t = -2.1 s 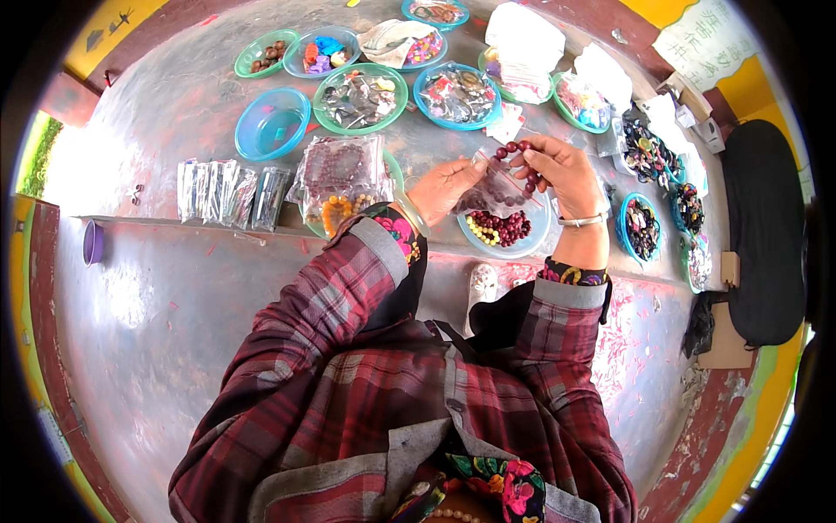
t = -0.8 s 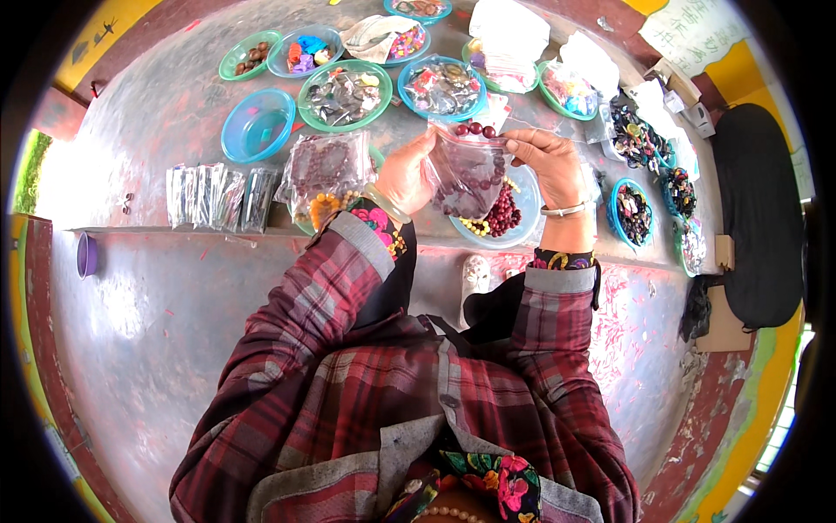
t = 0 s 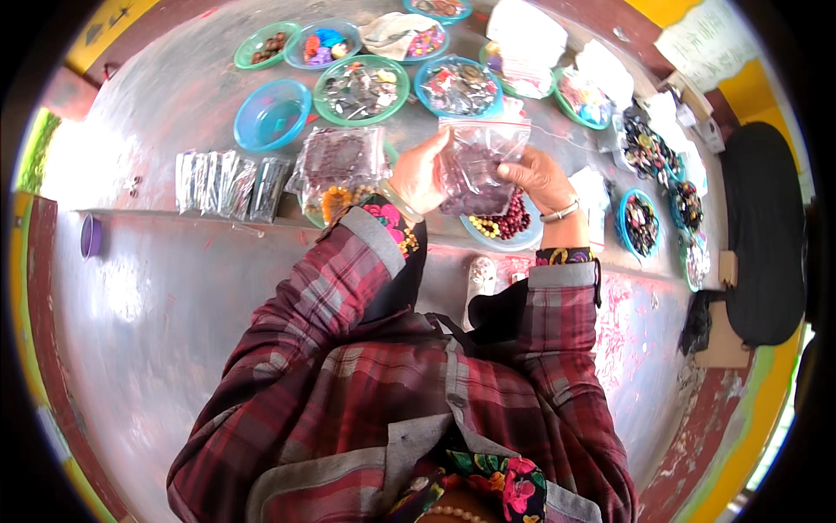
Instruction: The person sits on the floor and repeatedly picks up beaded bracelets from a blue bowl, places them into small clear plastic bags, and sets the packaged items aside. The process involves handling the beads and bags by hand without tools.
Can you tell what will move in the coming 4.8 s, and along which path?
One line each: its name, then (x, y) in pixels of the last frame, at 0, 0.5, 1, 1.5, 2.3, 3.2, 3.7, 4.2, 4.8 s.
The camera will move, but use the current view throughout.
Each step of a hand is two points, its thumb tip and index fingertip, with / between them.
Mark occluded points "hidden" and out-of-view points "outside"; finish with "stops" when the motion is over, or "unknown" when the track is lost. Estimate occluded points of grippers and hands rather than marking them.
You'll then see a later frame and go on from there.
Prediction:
clear zip bag with dark red beads: (479, 167) (422, 159) (358, 167) (360, 165) (356, 165) (365, 159) stops
dark red bead bracelet: (479, 173) (424, 161) (357, 162) (362, 161) hidden hidden hidden hidden hidden
left hand: (447, 126)/(478, 134) (393, 124)/(411, 119) (333, 144)/(344, 140) (345, 138)/(347, 138) (381, 173)/(374, 145) (441, 145)/(429, 167) (481, 192)/(485, 196) (483, 203)/(485, 208) (486, 209)/(487, 213)
right hand: (507, 160)/(495, 148) (467, 138)/(460, 143) (493, 136)/(481, 142) (469, 141)/(460, 148) (466, 149)/(459, 156) (543, 155)/(534, 176) (582, 254)/(582, 255) (565, 215)/(574, 219) (585, 213)/(583, 215)

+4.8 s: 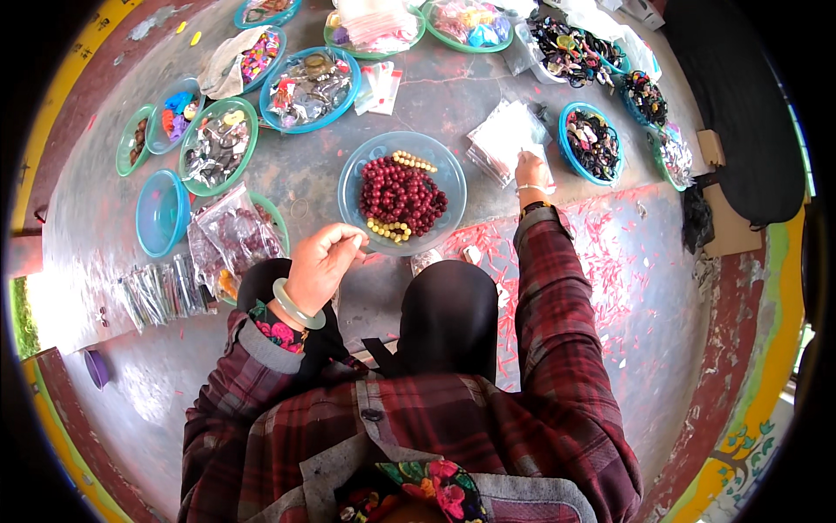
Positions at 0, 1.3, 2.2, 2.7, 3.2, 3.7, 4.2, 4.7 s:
small clear zip bag: (522, 144) (336, 230) (340, 219) (340, 222) (345, 221) (336, 233) (343, 236) (318, 193)
left hand: (355, 240)/(362, 241) (306, 223)/(313, 220) (326, 220)/(330, 218) (319, 217)/(332, 217) (322, 227)/(332, 226) (310, 217)/(298, 193) (331, 220)/(333, 212) (287, 189)/(293, 179)
right hand: (519, 153)/(519, 155) (350, 231)/(353, 216) (340, 212)/(352, 214) (336, 218)/(345, 219) (349, 189)/(359, 194) (329, 229)/(339, 223) (333, 221)/(340, 211) (438, 173)/(432, 166)

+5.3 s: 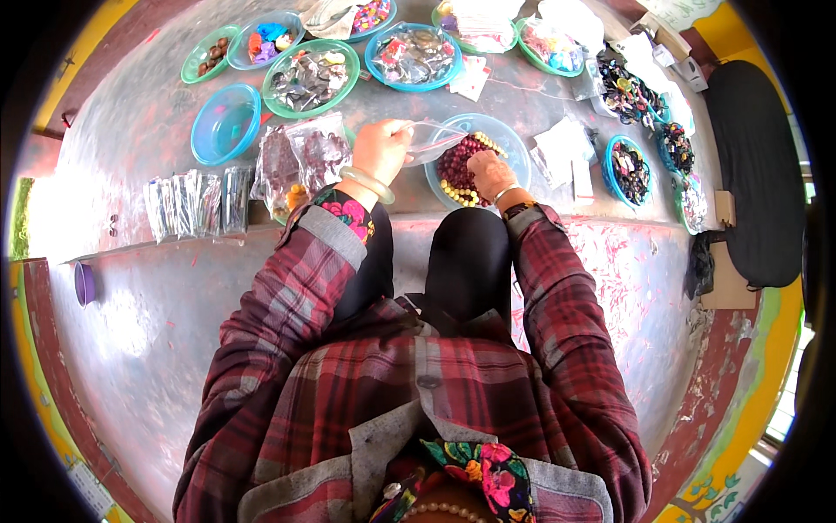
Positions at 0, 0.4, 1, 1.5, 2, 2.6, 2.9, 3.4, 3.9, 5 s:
small clear zip bag: (432, 141) (437, 146) (459, 169) (453, 168) (451, 170) (444, 159) (443, 150) (443, 153) (452, 158) (433, 157)
dark red bead bracelet: hidden (489, 143) (465, 144) (464, 161) (451, 157) (447, 163) (442, 136) (440, 143) (441, 157) (424, 160)
left hand: (408, 131)/(413, 127) (415, 134)/(420, 131) (440, 150)/(441, 153) (447, 157)/(446, 159) (449, 161)/(450, 165) (435, 136)/(453, 146) (413, 117)/(438, 120) (413, 120)/(439, 127) (422, 124)/(447, 132) (421, 139)/(425, 139)
right hand: (476, 172)/(472, 168) (493, 144)/(497, 135) (492, 136)/(488, 125) (470, 162)/(469, 151) (461, 165)/(462, 150) (482, 139)/(488, 126) (482, 150)/(481, 135) (486, 148)/(484, 144) (497, 147)/(494, 141) (499, 175)/(503, 168)

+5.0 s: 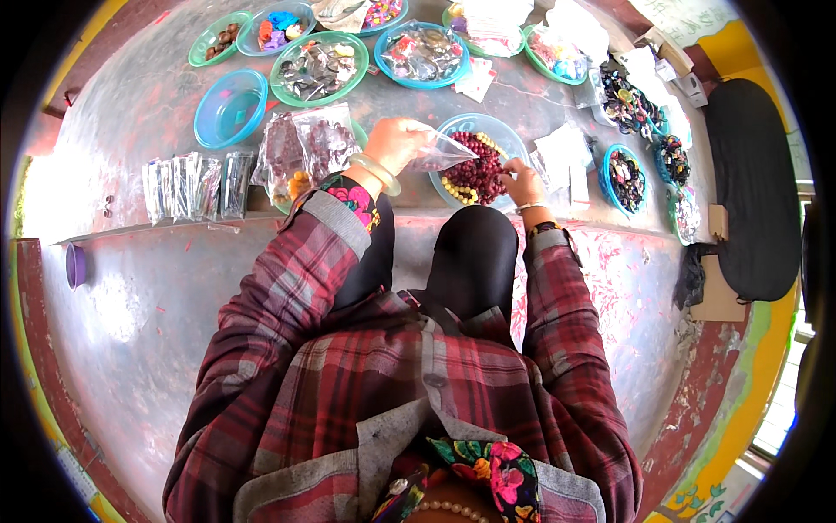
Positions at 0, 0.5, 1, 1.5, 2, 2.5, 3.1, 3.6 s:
small clear zip bag: (440, 152) (447, 161) (451, 173) (446, 173) (450, 156) (441, 182) (373, 197) (269, 173)
dark red bead bracelet: (431, 154) (442, 162) (444, 175) (447, 175) (453, 163) (441, 211) (403, 226) (290, 188)
dark red bead bracelet: (498, 174) (522, 136) (482, 142) (461, 152) (451, 146) (450, 170) (396, 176) (283, 159)
left hand: (430, 133)/(434, 133) (441, 135)/(444, 140) (452, 141)/(455, 147) (453, 141)/(463, 149) (425, 118)/(442, 123) (385, 111)/(407, 120) (376, 202)/(392, 182) (277, 171)/(285, 161)
right hand: (501, 176)/(506, 169) (541, 133)/(542, 122) (494, 141)/(496, 126) (472, 155)/(463, 139) (495, 170)/(497, 139) (464, 175)/(455, 153) (405, 177)/(412, 160) (424, 166)/(419, 162)

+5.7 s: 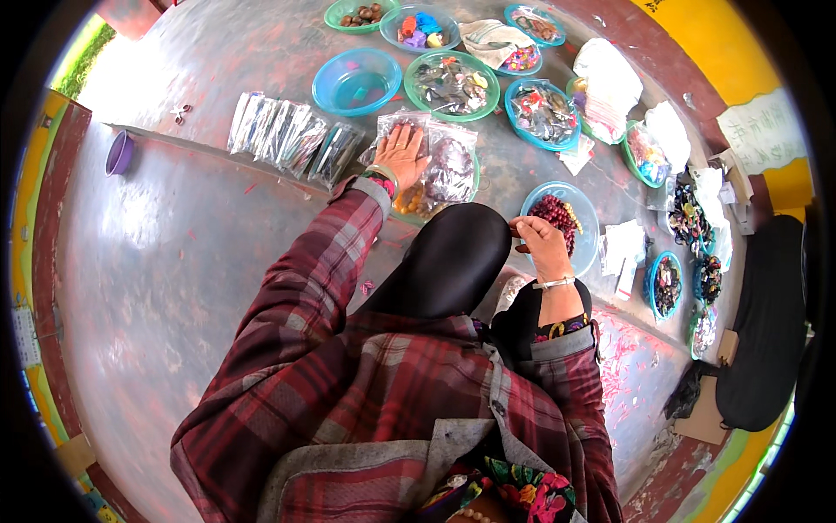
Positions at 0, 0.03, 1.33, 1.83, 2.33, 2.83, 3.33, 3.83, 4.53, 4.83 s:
small clear zip bag: hidden hidden hidden hidden hidden (632, 242) (618, 200) (553, 188) (544, 212) (552, 219)
left hand: (426, 158)/(418, 128) (428, 158)/(420, 128) (546, 205)/(551, 193) (544, 231)/(550, 227) (547, 237)/(554, 234) (547, 241)/(551, 238) (552, 228)/(553, 226) (549, 201)/(550, 205) (539, 206)/(540, 183) (527, 204)/(539, 193)
right hand: (521, 224)/(513, 223) (521, 224)/(513, 223) (574, 221)/(562, 238) (609, 281)/(609, 280) (611, 256)/(612, 259) (626, 250)/(623, 251) (613, 213)/(609, 213) (550, 210)/(549, 213) (560, 222)/(565, 213) (579, 222)/(584, 217)

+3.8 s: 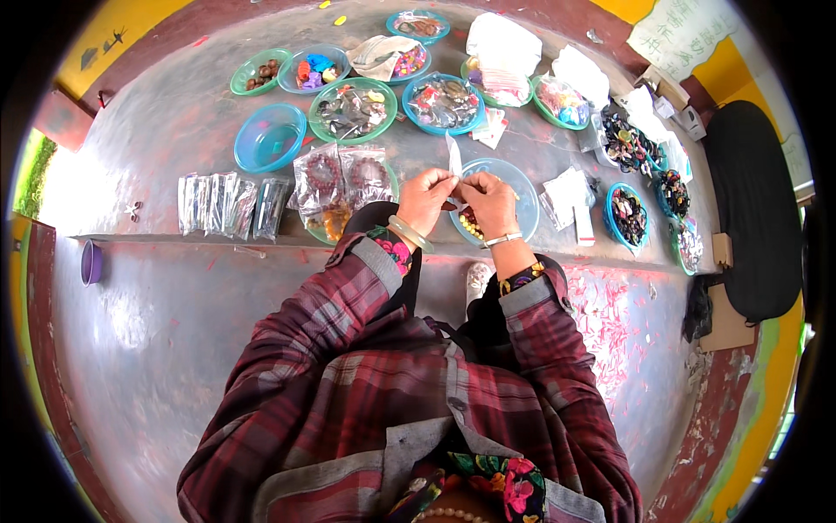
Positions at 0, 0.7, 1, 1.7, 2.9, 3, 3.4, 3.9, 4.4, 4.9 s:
small clear zip bag: (455, 165) (457, 191) (467, 194) (469, 199) (471, 177) (471, 178) (473, 191) (485, 207) (482, 201) (482, 200)
dark red bead bracelet: hidden hidden hidden hidden hidden (501, 220) (518, 199) (494, 176) (489, 192) (488, 198)
left hand: (453, 178)/(458, 182) (451, 186)/(445, 166) (441, 189)/(448, 175) (449, 188)/(453, 180) (450, 166)/(448, 164) (451, 168)/(449, 166) (453, 179)/(450, 180) (467, 186)/(464, 187) stops
right hand: (459, 186)/(461, 190) (474, 194)/(475, 183) (492, 186)/(495, 179) (492, 197)/(488, 188) (498, 221)/(507, 220) (499, 222)/(506, 220) (528, 196)/(529, 192) (517, 177)/(519, 164) (513, 197)/(507, 185) (513, 199)/(510, 196)

